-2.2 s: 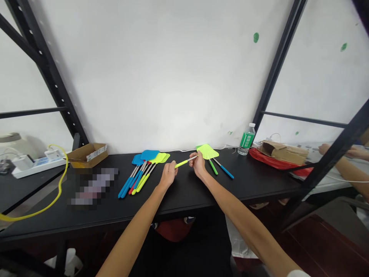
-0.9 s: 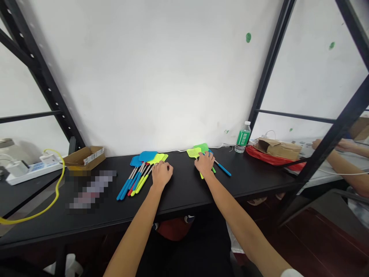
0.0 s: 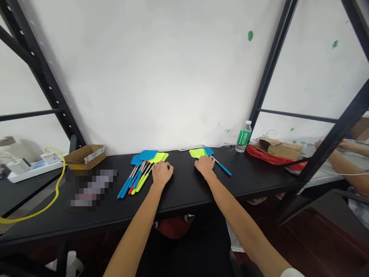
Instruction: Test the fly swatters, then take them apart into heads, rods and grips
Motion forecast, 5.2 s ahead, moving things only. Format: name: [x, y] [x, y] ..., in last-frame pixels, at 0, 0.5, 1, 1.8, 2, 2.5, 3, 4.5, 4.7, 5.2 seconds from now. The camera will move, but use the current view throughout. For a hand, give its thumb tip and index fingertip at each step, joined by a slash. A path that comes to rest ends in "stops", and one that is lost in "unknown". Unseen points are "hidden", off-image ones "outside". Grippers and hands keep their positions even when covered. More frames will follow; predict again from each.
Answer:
neon yellow telescopic fly swatter: [152, 169] [152, 169] [155, 170] [167, 164] [177, 162] [181, 161] stops
left hand: [169, 166]/[170, 168] [167, 168]/[167, 168] [164, 168]/[164, 167] [170, 162]/[175, 156] [178, 163]/[180, 157] [178, 164]/[177, 164] [179, 163]/[178, 164] [174, 163]/[173, 161] [174, 163]/[173, 161] [174, 166]/[176, 162]
right hand: [199, 161]/[200, 161] [193, 160]/[193, 160] [192, 162]/[191, 163] [181, 159]/[179, 162] [182, 156]/[179, 159] [184, 154]/[183, 158] [187, 152]/[186, 156] [194, 149]/[192, 154] [195, 148]/[193, 153] [185, 153]/[182, 158]

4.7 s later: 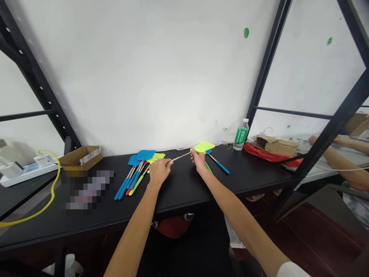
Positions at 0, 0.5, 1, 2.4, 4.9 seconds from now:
right hand: [192, 147]/[190, 153] [183, 152]/[180, 157] [180, 155]/[179, 162] [179, 156]/[178, 165] [190, 149]/[190, 158]

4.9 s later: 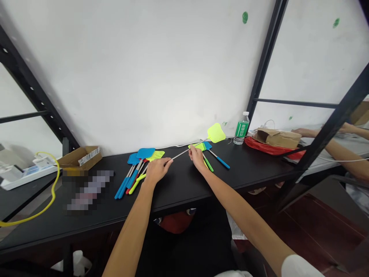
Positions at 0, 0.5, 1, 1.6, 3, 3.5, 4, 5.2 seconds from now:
neon yellow telescopic fly swatter: [179, 155] [184, 153] [188, 152] [187, 151] [170, 152] [164, 154] [154, 156] [144, 159]
left hand: [172, 161]/[172, 161] [174, 160]/[174, 160] [175, 160]/[174, 161] [167, 158]/[166, 158] [151, 151]/[154, 160] [143, 152]/[147, 161] [154, 153]/[154, 162] [145, 154]/[147, 161]
right hand: [189, 145]/[189, 155] [185, 147]/[184, 157] [195, 144]/[191, 155] [202, 143]/[195, 153] [189, 146]/[186, 151] [191, 146]/[189, 152] [187, 147]/[184, 152] [195, 143]/[187, 150]

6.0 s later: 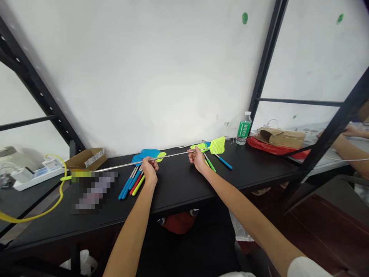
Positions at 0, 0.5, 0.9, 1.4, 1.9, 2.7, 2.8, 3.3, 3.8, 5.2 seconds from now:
neon yellow telescopic fly swatter: [147, 161] [147, 161] [148, 161] [147, 162] [146, 163] [140, 165] [139, 165] [143, 166] [149, 169] [168, 159]
left hand: [150, 157]/[151, 161] [151, 155]/[153, 161] [149, 153]/[153, 162] [151, 154]/[153, 164] [147, 154]/[151, 164] [145, 156]/[146, 165] [147, 155]/[149, 165] [162, 155]/[163, 166] unknown
right hand: [196, 145]/[189, 151] [194, 147]/[189, 151] [194, 151]/[189, 151] [195, 150]/[190, 150] [196, 148]/[190, 150] [208, 146]/[199, 147] [206, 146]/[197, 147] [198, 147]/[190, 149] [197, 146]/[188, 150] [193, 147]/[184, 152]

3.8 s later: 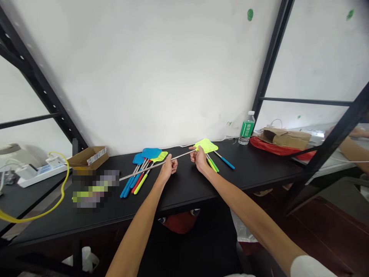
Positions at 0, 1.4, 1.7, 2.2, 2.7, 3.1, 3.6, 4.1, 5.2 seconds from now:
neon yellow telescopic fly swatter: [151, 168] [170, 158] [180, 155] [182, 155] [196, 151] [192, 142] [181, 142] [175, 149] [192, 160]
right hand: [199, 145]/[191, 149] [195, 146]/[186, 151] [204, 146]/[195, 147] [208, 146]/[197, 149] [208, 144]/[197, 147] [197, 125]/[187, 135] [181, 129]/[172, 143] [176, 143]/[169, 154] [192, 158]/[193, 158]

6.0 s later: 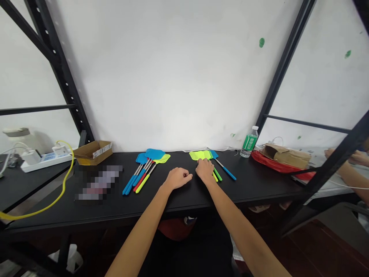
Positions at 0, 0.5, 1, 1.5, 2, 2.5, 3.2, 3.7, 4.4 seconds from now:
neon yellow telescopic fly swatter: [152, 169] [152, 169] [154, 169] [171, 167] [172, 166] [185, 162] stops
left hand: [191, 175]/[186, 181] [186, 176]/[183, 180] [171, 169]/[167, 166] [174, 168]/[174, 166] [173, 166]/[174, 166] [183, 166]/[183, 162] [182, 165]/[182, 166] stops
right hand: [200, 166]/[199, 163] [189, 165]/[185, 165] [187, 168]/[185, 167] [187, 168]/[185, 167] [187, 169]/[185, 167] [189, 156]/[186, 160] [190, 157]/[187, 161] [188, 158]/[188, 164] [193, 156]/[191, 160]

